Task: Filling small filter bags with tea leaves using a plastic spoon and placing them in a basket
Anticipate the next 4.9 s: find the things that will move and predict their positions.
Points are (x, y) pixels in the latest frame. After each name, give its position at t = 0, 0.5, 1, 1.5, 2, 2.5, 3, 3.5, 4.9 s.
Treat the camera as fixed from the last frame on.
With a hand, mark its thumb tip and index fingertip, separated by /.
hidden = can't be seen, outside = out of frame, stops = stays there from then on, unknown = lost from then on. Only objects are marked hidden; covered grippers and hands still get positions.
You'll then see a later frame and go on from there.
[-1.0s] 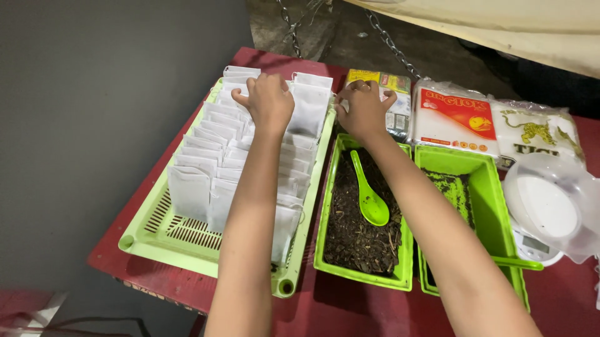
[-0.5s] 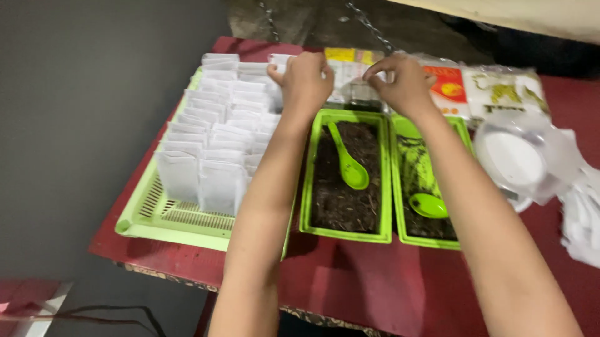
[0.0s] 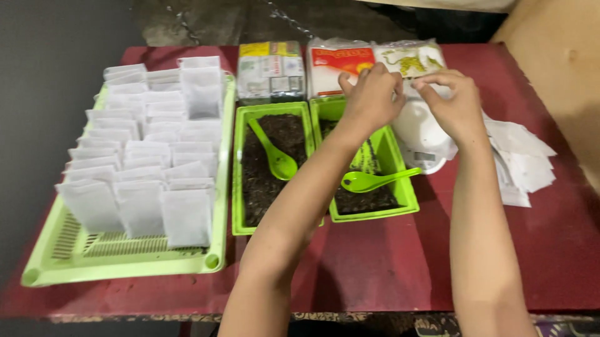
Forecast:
white drawstring filter bag: hidden hidden (511, 128) (501, 107) (351, 85) (324, 106) (323, 113) (324, 113) (319, 129)
left hand: (402, 96)/(400, 95) (486, 119)/(485, 118) (487, 138)/(485, 131) (513, 86)/(486, 95) (341, 58)/(343, 58) (317, 91)/(324, 81) (305, 107)/(297, 99) (304, 105)/(299, 104) (317, 115)/(311, 113)
right hand: (418, 85)/(415, 84) (519, 114)/(516, 109) (501, 135)/(505, 124) (514, 87)/(520, 80) (359, 89)/(354, 81) (334, 93)/(328, 85) (343, 94)/(343, 84) (347, 91)/(345, 81) (335, 106)/(334, 102)

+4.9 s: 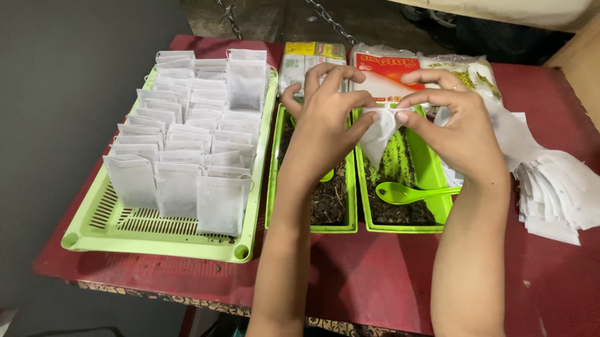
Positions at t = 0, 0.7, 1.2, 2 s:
white drawstring filter bag: (377, 133) (380, 122) (393, 112) (370, 117)
left hand: (378, 118)/(371, 116) (406, 146)/(390, 88) (370, 163)/(354, 90) (355, 140)/(346, 129)
right hand: (398, 112)/(397, 107) (404, 102)/(406, 98) (427, 95)/(433, 90) (445, 191)/(459, 188)

